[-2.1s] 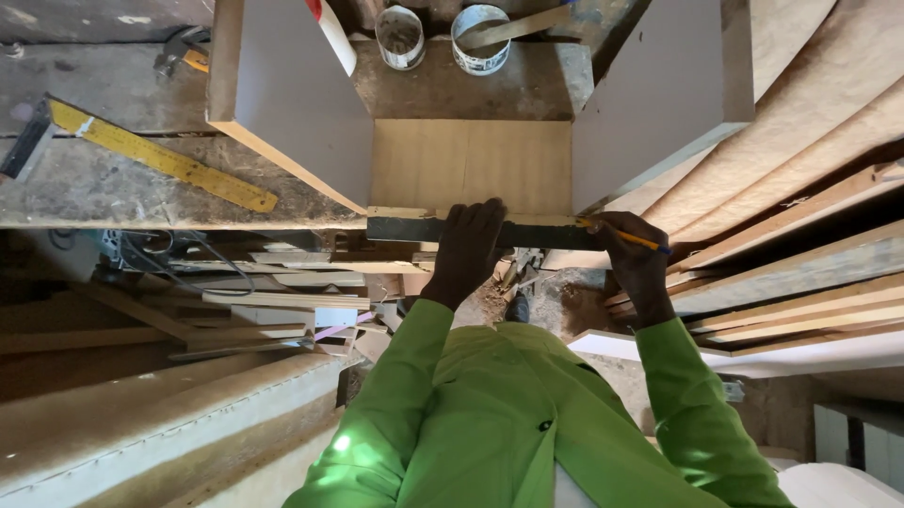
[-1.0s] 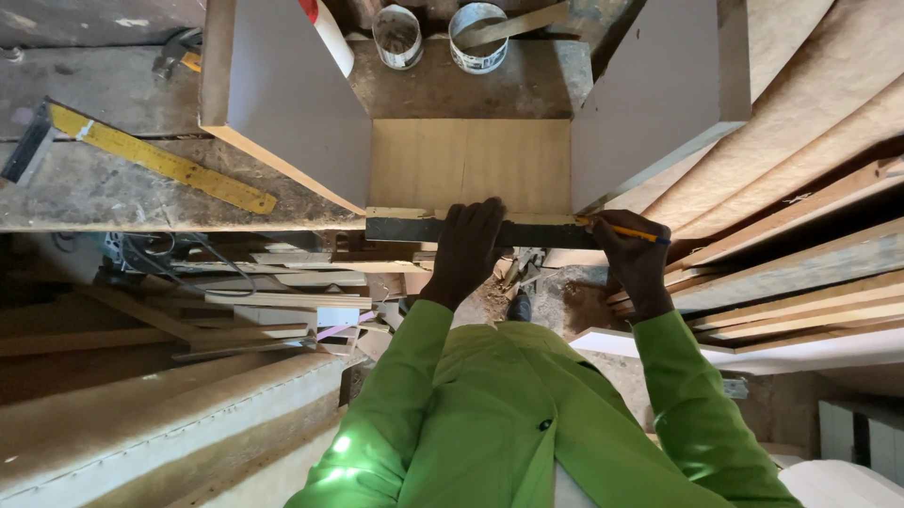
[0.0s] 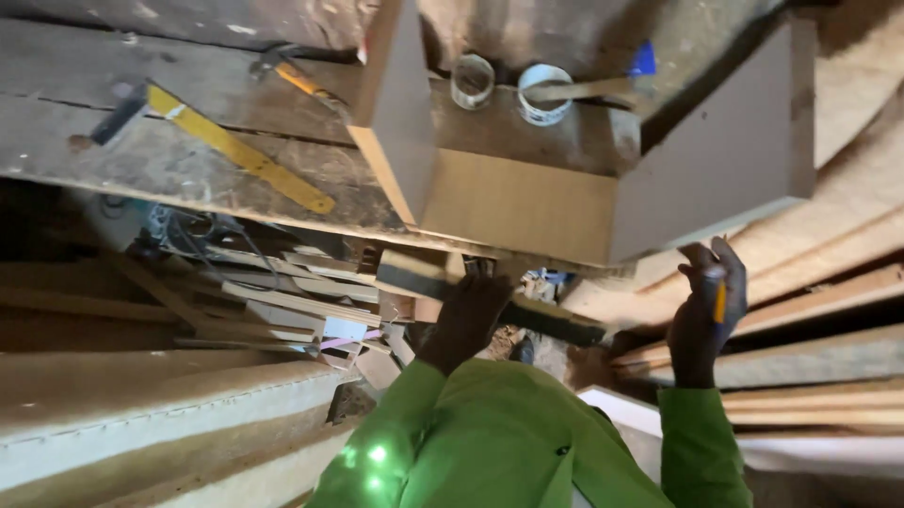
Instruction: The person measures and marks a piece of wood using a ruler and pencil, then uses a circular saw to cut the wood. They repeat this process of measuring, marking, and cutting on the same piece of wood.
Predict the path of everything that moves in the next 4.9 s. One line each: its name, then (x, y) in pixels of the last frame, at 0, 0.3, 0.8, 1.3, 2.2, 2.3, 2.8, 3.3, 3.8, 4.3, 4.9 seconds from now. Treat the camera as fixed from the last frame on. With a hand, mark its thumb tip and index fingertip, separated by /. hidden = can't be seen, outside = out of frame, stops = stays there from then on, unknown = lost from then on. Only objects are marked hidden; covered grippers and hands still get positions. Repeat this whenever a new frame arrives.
black-faced wood strip: (492, 298) (411, 322) (348, 322) (344, 300) (256, 344) (274, 351) (277, 350) (282, 341) (316, 334) (444, 287) (514, 223)
orange pencil: (719, 301) (646, 263) (585, 273) (469, 193) (255, 159) (235, 155) (144, 141) outside (101, 133) (498, 293) (562, 294)
yellow try square: (237, 150) (237, 150) (237, 150) (237, 150) (237, 150) (174, 105) (141, 144) (164, 160) (197, 182) (491, 277) (611, 240)
U-shaped wooden cabinet frame: (518, 206) (516, 205) (467, 205) (373, 158) (303, 128) stops
left hand: (489, 309)/(511, 287) (426, 340)/(422, 302) (376, 334)/(357, 300) (358, 316)/(354, 281) (296, 337)/(271, 309) (274, 343)/(276, 334) (289, 349)/(278, 333) (311, 335)/(287, 330) (334, 347)/(325, 306) (455, 292)/(451, 275) (559, 219)/(536, 173)
right hand: (707, 261)/(715, 244) (610, 235)/(632, 239) (538, 228)/(581, 238) (424, 172)/(459, 170) (128, 152)/(95, 125) (166, 134)/(156, 93) (144, 166)/(136, 130) outside (79, 124)/(98, 156) (470, 289)/(486, 266) (592, 246)/(628, 228)

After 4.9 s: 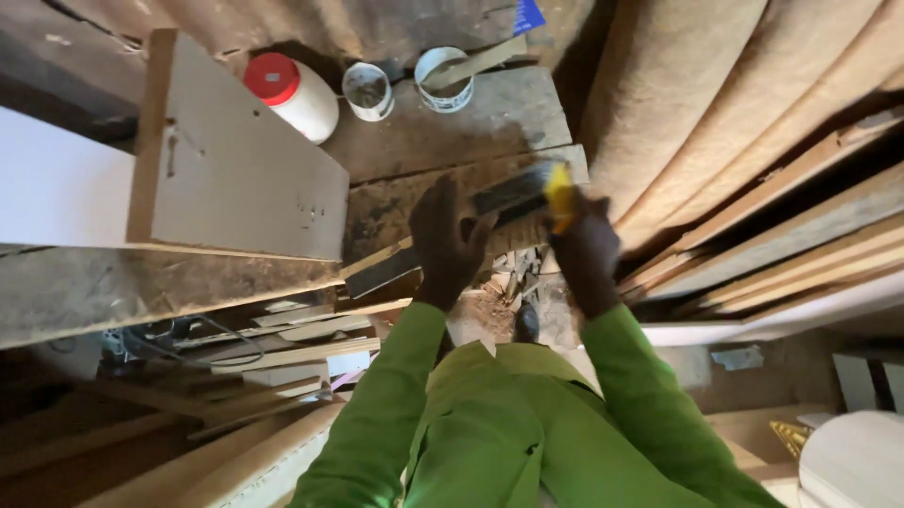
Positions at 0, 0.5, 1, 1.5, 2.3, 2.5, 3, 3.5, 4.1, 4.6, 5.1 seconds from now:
black-faced wood strip: (455, 237) (462, 232) (464, 228) (465, 221) (462, 227) stops
orange pencil: (519, 284) (574, 259) (585, 253) (567, 257) (567, 260) (564, 260) (584, 252) (575, 181) (550, 171) (549, 171) (544, 180)
yellow try square: (561, 205) (555, 248) (558, 261) (549, 273) (550, 272) (547, 272) (549, 276) (547, 271) stops
left hand: (497, 217)/(458, 180) (508, 188)/(500, 168) (508, 185)/(493, 164) (502, 181)/(479, 156) (488, 204)/(466, 176) (487, 196)/(464, 178) (487, 193)/(464, 177) (486, 192)/(463, 177) (489, 194)/(463, 181) (489, 191)/(461, 177) (489, 195)/(463, 185)
right hand: (543, 223)/(571, 193) (556, 255)/(567, 239) (569, 259)/(573, 247) (538, 271)/(560, 252) (539, 277)/(564, 255) (536, 278)/(558, 252) (568, 258)/(573, 245) (567, 187)/(559, 192) (534, 180)/(535, 180) (535, 183)/(538, 182) (534, 191)/(530, 182)

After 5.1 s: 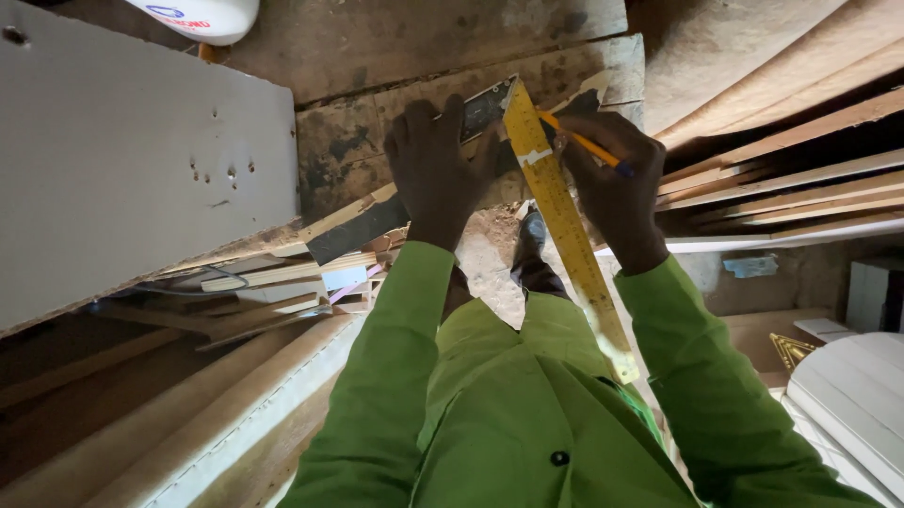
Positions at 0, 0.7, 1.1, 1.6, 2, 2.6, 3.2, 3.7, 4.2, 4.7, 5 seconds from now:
black-faced wood strip: (455, 178) (455, 178) (453, 179) (453, 180) (443, 187) (459, 301) (453, 297) (758, 443) outside outside outside
orange pencil: (586, 144) (586, 134) (590, 121) (567, 106) (552, 97) (533, 84) (544, 125) (637, 274) hidden hidden hidden
yellow try square: (564, 229) (566, 230) (566, 233) (569, 239) (594, 188) (587, 68) (583, 81) (583, 81) hidden hidden hidden
left hand: (495, 130)/(457, 112) (494, 128)/(457, 109) (493, 127)/(456, 111) (501, 134)/(457, 108) (520, 187)/(401, 134) (476, 325)/(473, 284) (485, 305)/(480, 265) (730, 489)/(771, 439) outside outside outside
right hand: (564, 136)/(558, 123) (568, 133)/(564, 113) (557, 116)/(560, 109) (633, 244)/(632, 235) (602, 245)/(619, 200) (558, 111)/(539, 66) (559, 154)/(574, 116) (735, 440)/(755, 414) outside outside outside

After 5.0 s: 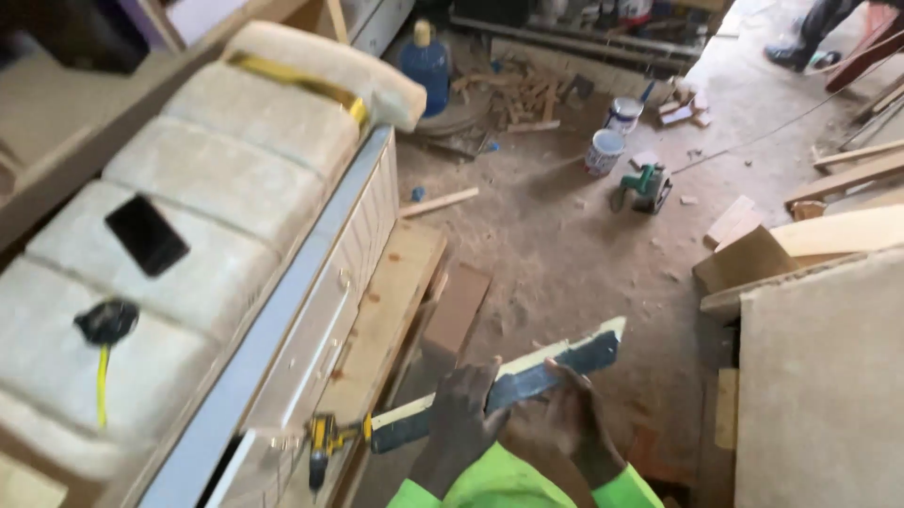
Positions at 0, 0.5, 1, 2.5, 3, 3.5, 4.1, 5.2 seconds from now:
black-faced wood strip: (501, 385) (610, 189) (702, 64) (627, 150) stops
green circular saw: (644, 188) (644, 188) (644, 188) (654, 181) (655, 173) (646, 151) stops
left hand: (510, 410)/(500, 359) (604, 208)/(612, 168) (687, 86)/(690, 55) (618, 156)/(623, 144) (619, 150)/(618, 136) (607, 158)/(617, 140) (616, 154)/(618, 140) (606, 145)/(617, 141)
right hand: (549, 360)/(539, 359) (677, 177)/(645, 180) (762, 45)/(741, 59) (648, 166)/(654, 168) (660, 145)/(658, 157) (645, 128)/(647, 135) (642, 122)/(644, 127) (641, 127)/(642, 130)

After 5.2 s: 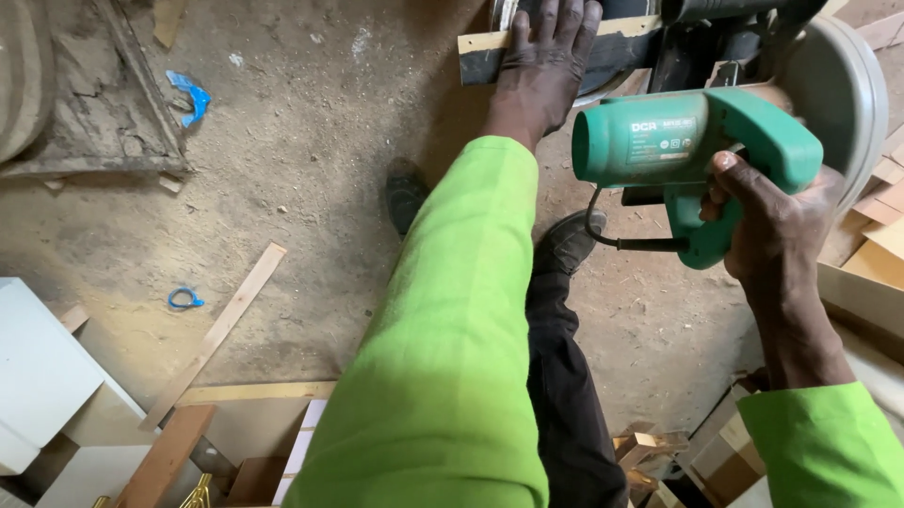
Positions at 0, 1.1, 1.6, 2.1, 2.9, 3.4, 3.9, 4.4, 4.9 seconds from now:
black-faced wood strip: (629, 42) (638, 40) (640, 41) (641, 41) (644, 40) (644, 43) (637, 41) (626, 39) (573, 52)
green circular saw: (727, 134) (736, 125) (741, 119) (743, 111) (755, 93) (761, 82) (768, 62) (774, 44) (805, 2)
left hand: (543, 64)/(596, 5) (555, 65)/(596, 5) (542, 69)/(598, 8) (529, 70)/(599, 11) (531, 74)/(600, 11) (528, 78)/(602, 13) (535, 79)/(599, 13) (543, 85)/(600, 14) (530, 80)/(600, 14)
right hand: (722, 153)/(724, 172) (727, 150)/(726, 175) (732, 146)/(734, 168) (734, 139)/(734, 160) (742, 121)/(745, 148) (747, 116)/(748, 140) (754, 93)/(751, 122) (759, 78)/(757, 113) (806, 15)/(787, 37)

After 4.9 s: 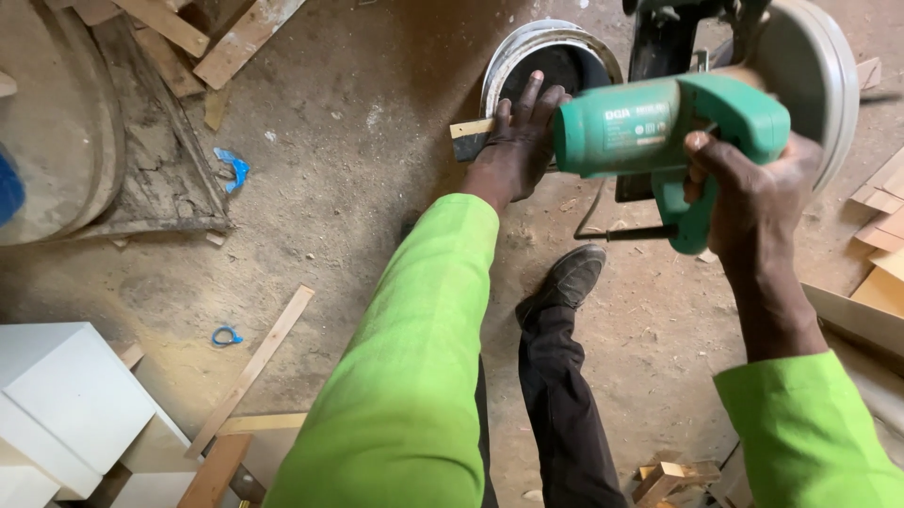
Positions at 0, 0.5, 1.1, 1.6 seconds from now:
black-faced wood strip: (548, 130) (574, 126) (579, 125) (734, 309)
green circular saw: (706, 120) (767, 268) (696, 191) (802, 278)
left hand: (513, 153)/(568, 99) (518, 159)/(566, 93) (572, 165)/(570, 93) (662, 409)/(633, 306)
right hand: (702, 136)/(698, 144) (775, 306)/(776, 309) (658, 197)/(668, 203) (739, 496)/(739, 433)

